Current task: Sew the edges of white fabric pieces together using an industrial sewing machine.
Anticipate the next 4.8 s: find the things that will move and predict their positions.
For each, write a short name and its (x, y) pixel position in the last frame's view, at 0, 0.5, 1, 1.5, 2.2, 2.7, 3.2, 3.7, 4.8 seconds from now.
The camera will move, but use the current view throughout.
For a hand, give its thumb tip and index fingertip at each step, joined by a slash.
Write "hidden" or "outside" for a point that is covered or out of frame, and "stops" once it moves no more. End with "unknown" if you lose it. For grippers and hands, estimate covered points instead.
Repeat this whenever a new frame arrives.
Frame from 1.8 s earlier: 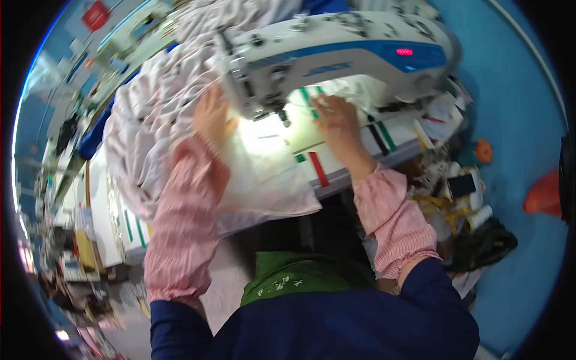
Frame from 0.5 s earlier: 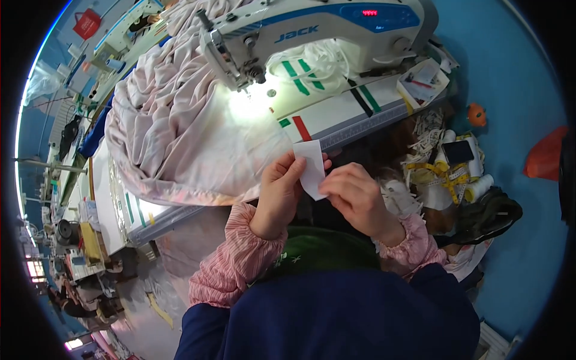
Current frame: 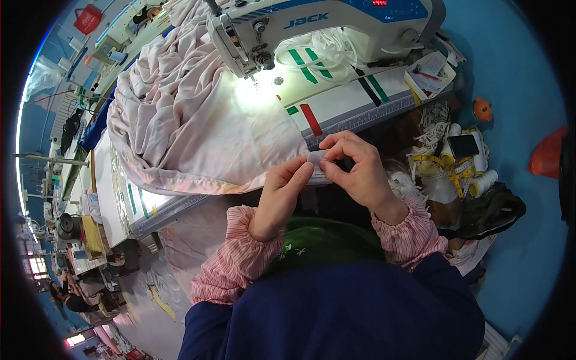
pale pink fabric piece: (191, 112) (191, 112) (191, 112) (192, 99) (190, 93) (184, 88) (179, 110) (176, 120) (188, 101)
small white label: (316, 159) (313, 174) (306, 157) hidden hidden hidden hidden hidden hidden
left hand: (306, 166)/(318, 160) (306, 162)/(307, 165) (299, 157)/(299, 159) (247, 98)/(245, 96) (251, 109)/(254, 100) (240, 97)/(244, 90) (229, 183)/(230, 157) (185, 192)/(184, 187) (166, 193)/(166, 183)
right hand: (323, 166)/(329, 160) (320, 162)/(324, 154) (311, 149)/(313, 149) (305, 165)/(297, 161) (302, 173)/(295, 167) (288, 153)/(282, 144) (291, 142)/(285, 138) (302, 133)/(299, 127) (284, 130)/(278, 124)

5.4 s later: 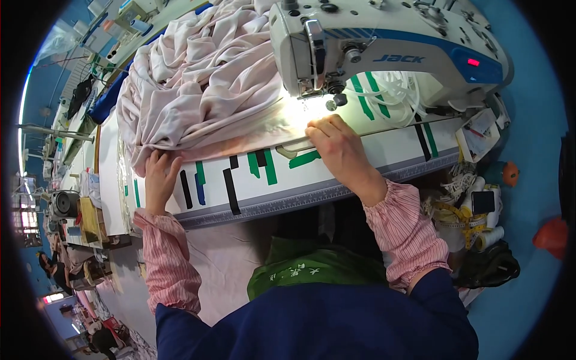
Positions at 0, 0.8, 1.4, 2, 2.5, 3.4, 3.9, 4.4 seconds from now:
white ribbon strip: hidden (386, 93) (347, 118) (309, 121) hidden hidden hidden hidden
left hand: (179, 161)/(170, 152) (205, 161)/(201, 152) (305, 128)/(304, 123) (288, 123)/(290, 118) (286, 123)/(291, 118) (285, 125)/(293, 118) (283, 116)/(290, 109) (283, 119)/(291, 112)
right hand: (315, 138)/(313, 133) (396, 88)/(399, 88) (375, 121)/(377, 121) (326, 126)/(328, 110) (346, 116)/(355, 100) (349, 117)/(358, 99) (342, 109)/(347, 93) (332, 100)/(335, 98)

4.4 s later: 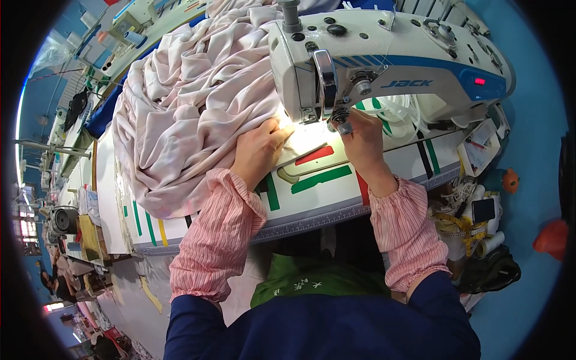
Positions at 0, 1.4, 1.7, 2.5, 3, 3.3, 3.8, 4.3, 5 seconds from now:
pale pink fabric piece: (198, 110) (196, 107) (200, 87) (222, 117) (216, 114) (209, 129) (204, 172) (210, 194) (238, 161)
left hand: (283, 140)/(291, 132) (288, 144)/(294, 135) (276, 136)/(286, 129) (307, 174)/(315, 150) (286, 154)/(293, 149) (277, 196)/(279, 185) (248, 262)/(249, 262) (270, 279)/(266, 280) (256, 266)/(254, 256)
right hand: (334, 120)/(336, 117) (330, 146)/(320, 133) (244, 180)/(240, 170) (341, 216)/(337, 210) (334, 191)/(329, 183) (332, 191)/(329, 183) (323, 191)/(319, 183) (287, 252)/(277, 250) (334, 260)/(332, 255)

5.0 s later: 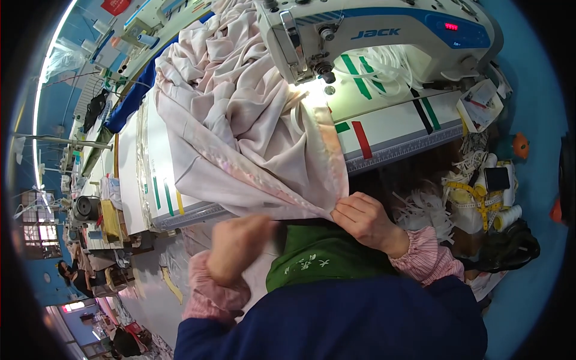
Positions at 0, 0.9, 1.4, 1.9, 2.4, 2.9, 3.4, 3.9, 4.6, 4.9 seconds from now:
pale pink fabric piece: (243, 117) (230, 99) (226, 98) (219, 90) (220, 90) (224, 97) (221, 90) (217, 88) stops
left hand: (265, 227)/(264, 216) (298, 119)/(293, 106) (303, 126)/(306, 115) (293, 111)/(298, 104) (287, 152)/(283, 148) (312, 147)/(311, 137) (315, 134)/(313, 118) (313, 125)/(306, 105) stops
right hand: (341, 219)/(338, 213) (339, 191)/(336, 182) (332, 162)/(328, 156) (325, 132)/(317, 127) (321, 122)/(312, 116) (327, 158)/(321, 148) (332, 142)/(328, 134) (326, 120)/(322, 116) (327, 116)/(320, 112) (326, 116)/(320, 112)

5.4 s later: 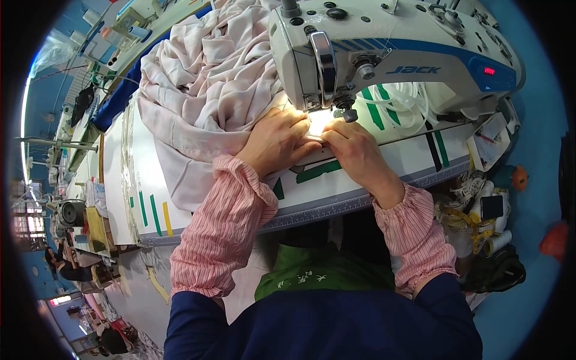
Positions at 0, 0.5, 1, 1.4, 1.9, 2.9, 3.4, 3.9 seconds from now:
pale pink fabric piece: (209, 101) (216, 102) (209, 74) (213, 88) (209, 86) (206, 83) (207, 81) (208, 79)
left hand: (313, 147)/(309, 123) (299, 159)/(303, 150) (253, 117)/(265, 105) (299, 142)/(310, 127) (276, 132)/(291, 121) (274, 120)/(286, 108) (277, 126)/(291, 114) (274, 123)/(290, 109)
right hand: (331, 142)/(326, 138) (339, 121)/(340, 116) (324, 139)/(320, 128) (326, 137)/(322, 126) (328, 137)/(329, 131) (336, 118)/(341, 107) (338, 114)/(345, 109) (334, 230)/(300, 221)

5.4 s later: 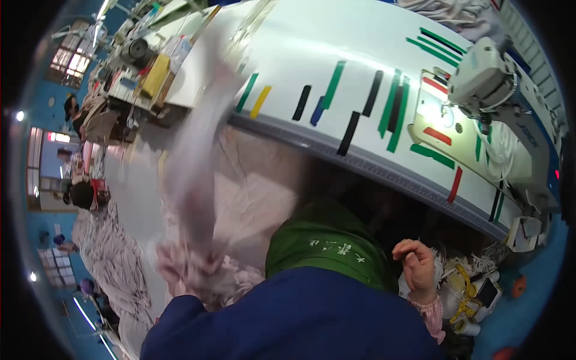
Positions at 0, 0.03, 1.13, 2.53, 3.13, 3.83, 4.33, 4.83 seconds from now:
pale pink fabric piece: (198, 225) (203, 269) (192, 264) stops
pale pink fabric piece: (252, 189) (252, 189) (202, 173) (210, 179) (210, 180) (214, 188) (217, 188) (222, 188)
left hand: (242, 253)/(240, 250) (243, 259)/(241, 257) (256, 125)/(252, 124) (286, 150)/(290, 145) (295, 173)/(295, 169) (302, 186)/(302, 179) (303, 180)/(301, 173) (309, 180)/(310, 170)
right hand: (408, 255)/(397, 250) (406, 253)/(396, 249) (320, 142)/(324, 115) (314, 140)/(315, 114) stops

